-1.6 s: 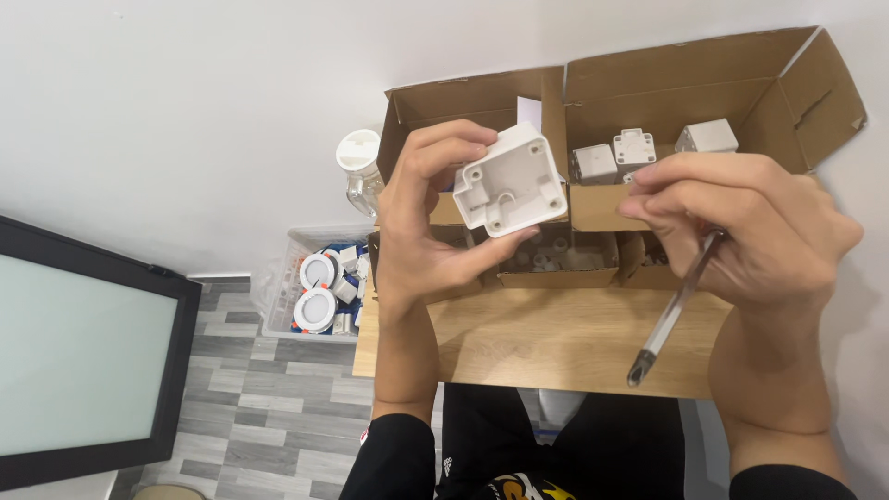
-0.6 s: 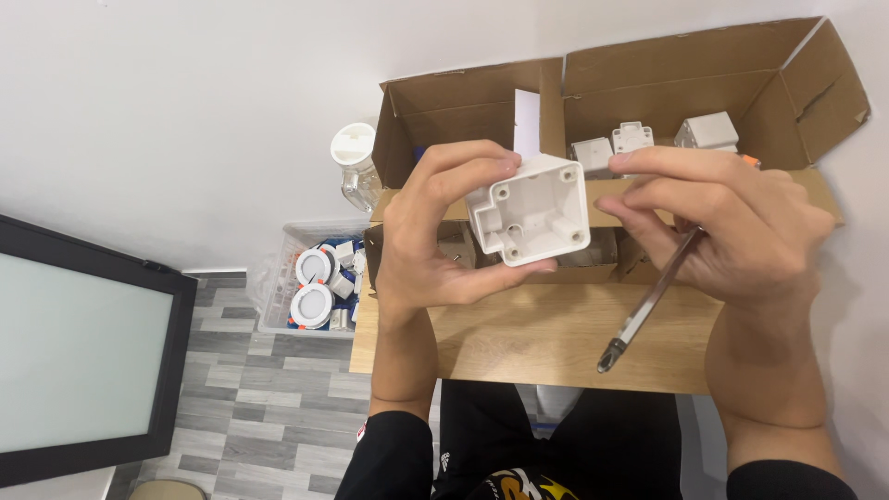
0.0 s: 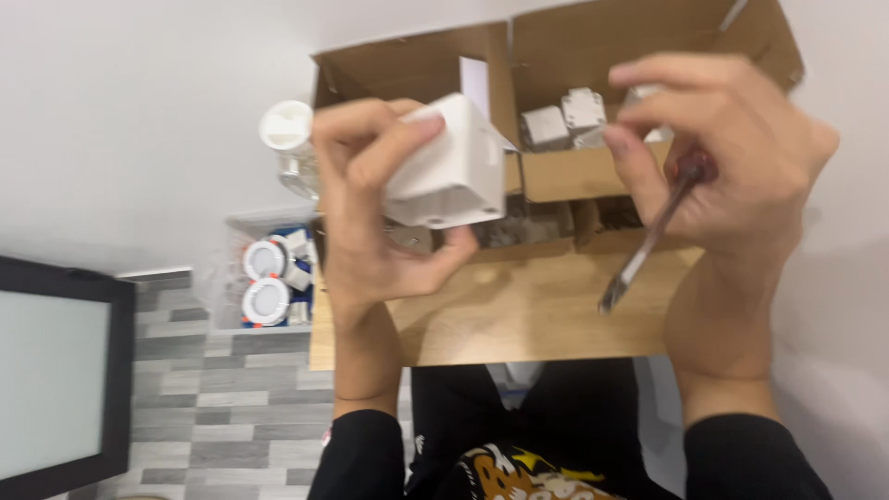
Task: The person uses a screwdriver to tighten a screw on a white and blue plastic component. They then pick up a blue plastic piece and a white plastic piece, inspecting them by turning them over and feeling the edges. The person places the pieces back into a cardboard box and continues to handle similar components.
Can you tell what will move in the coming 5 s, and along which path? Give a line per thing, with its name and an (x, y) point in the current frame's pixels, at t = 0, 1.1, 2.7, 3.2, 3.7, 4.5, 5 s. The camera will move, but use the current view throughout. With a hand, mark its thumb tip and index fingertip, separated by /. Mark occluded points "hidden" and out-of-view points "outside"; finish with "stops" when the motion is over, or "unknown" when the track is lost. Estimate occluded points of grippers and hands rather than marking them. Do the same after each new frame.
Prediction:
white hollow plastic housing: (447, 164) (572, 105) (586, 109) (586, 109) hidden hidden hidden
orange-handled screwdriver: (672, 206) (661, 153) hidden (618, 235) (482, 323) (604, 271) (604, 270)
left hand: (471, 215)/(421, 125) (530, 141)/(511, 88) (512, 415)/(544, 394) outside/(435, 436) (245, 266)/(246, 265) (341, 280)/(321, 271) (323, 275)/(299, 280)
right hand: (607, 119)/(631, 122) (570, 137)/(594, 62) unknown

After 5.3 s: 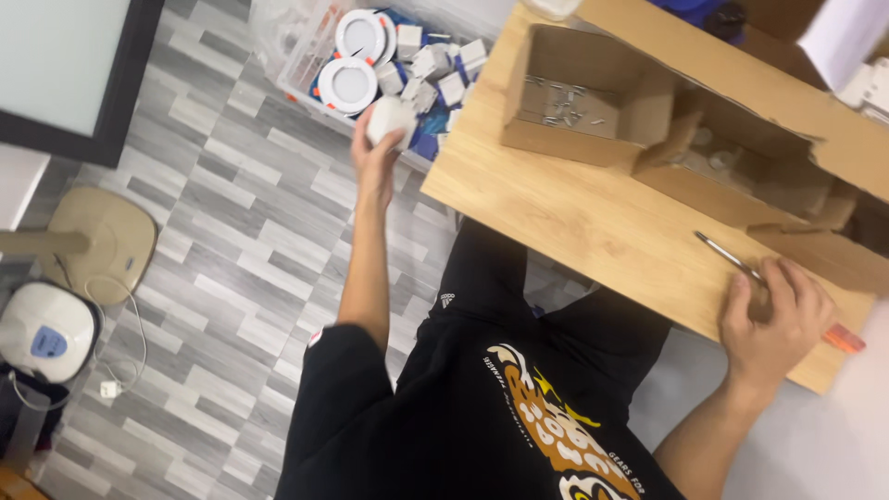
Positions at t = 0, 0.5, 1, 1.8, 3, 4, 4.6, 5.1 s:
orange-handled screwdriver: (764, 282) (778, 296) (792, 300) stops
white and blue plastic socket: (390, 122) (544, 230) (673, 274) (681, 269) (678, 270) (681, 271) (658, 267) (660, 267)
small white round cap: hidden hidden (636, 264) (640, 269) (650, 260) (653, 249) (662, 153) (712, 167)
left hand: (402, 132)/(376, 107) (539, 251)/(539, 207) (666, 295)/(691, 264) (694, 280)/(703, 264) (704, 279)/(711, 258) (702, 269)/(705, 257) (712, 127)/(740, 165) (760, 182)/(763, 191)
right hand: (747, 272)/(763, 265) (753, 290)/(765, 283) (654, 294)/(701, 261) (658, 286)/(699, 256) (653, 286)/(701, 257) (650, 287)/(700, 258) stops

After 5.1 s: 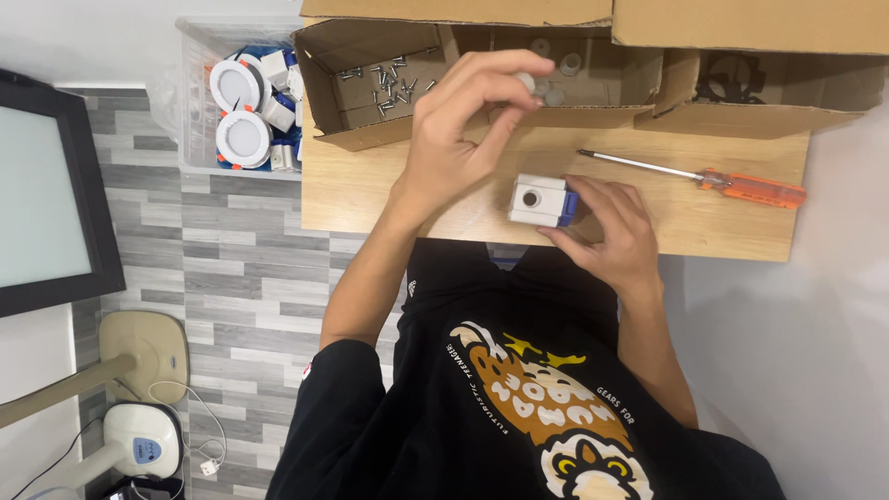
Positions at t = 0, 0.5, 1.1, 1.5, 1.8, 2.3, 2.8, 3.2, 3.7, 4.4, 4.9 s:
orange-handled screwdriver: (696, 176) (696, 176) (696, 176) (687, 186) (680, 215) (656, 218) stops
white and blue plastic socket: (543, 201) (544, 202) (545, 203) (511, 167) stops
small white round cap: (522, 85) (554, 99) stops
left hand: (528, 97)/(532, 107) (557, 131)/(540, 124) (569, 235)/(566, 200) (533, 195)/(529, 157) (529, 192)/(523, 148) stops
right hand: (540, 225)/(570, 181) (540, 226)/(570, 181) (715, 195)/(749, 171) (711, 209)/(738, 199) (740, 234)/(757, 223) (716, 230)/(731, 223) (714, 225)/(723, 221) (712, 223)/(704, 221) (705, 237)/(710, 214) (707, 243)/(709, 221) (698, 238)/(717, 231)

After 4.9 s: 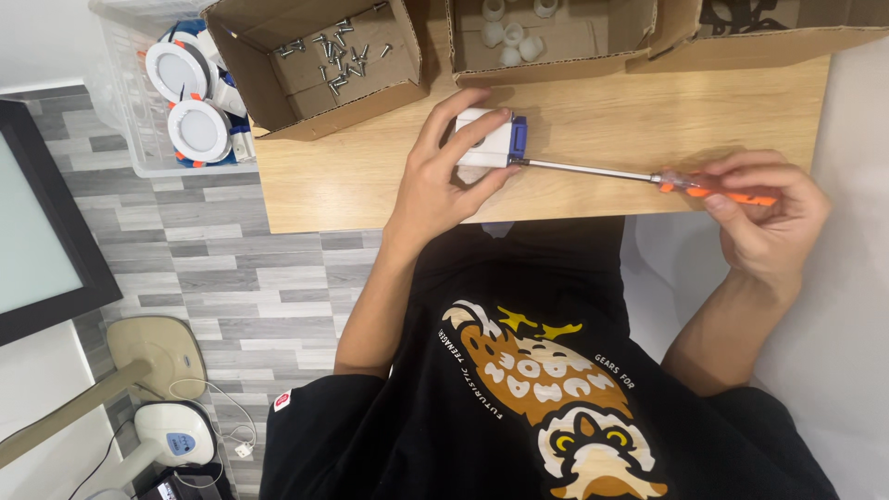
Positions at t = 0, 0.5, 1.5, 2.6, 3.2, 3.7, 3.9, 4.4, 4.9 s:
orange-handled screwdriver: (654, 179) (650, 183) (656, 182) (653, 185) (652, 190) (657, 185) (652, 189) (657, 185) (678, 189)
left hand: (517, 163)/(505, 116) (519, 163)/(507, 115) (520, 163)/(507, 115) (520, 163)/(509, 112) (521, 163)/(507, 113) (521, 162)/(507, 112) (521, 162)/(506, 113) (525, 170)/(508, 115) (535, 169)/(536, 165)
right hand: (709, 193)/(730, 182) (707, 185)/(715, 176) (702, 203)/(729, 179) (707, 181)/(720, 163) (728, 173)/(715, 173) (701, 211)/(727, 176) (724, 176)/(708, 179) (702, 203)/(727, 201) (726, 213)/(752, 212)

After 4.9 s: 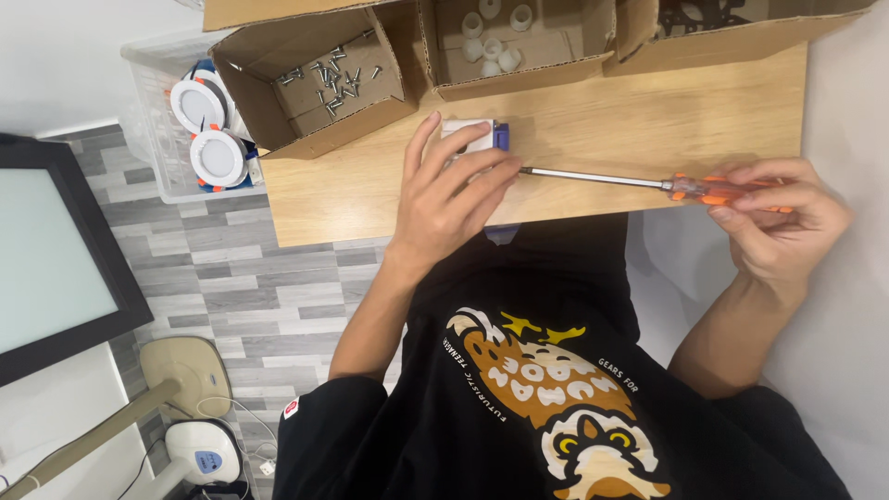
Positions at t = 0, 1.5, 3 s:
orange-handled screwdriver: (665, 185) (658, 182) (627, 195)
white and blue plastic socket: (475, 143) (473, 169) (469, 178)
left hand: (516, 171)/(516, 167) (509, 189)/(489, 157) (510, 198)/(490, 155)
right hand: (715, 205)/(741, 202) (732, 192)/(744, 177) (670, 213)/(693, 200)

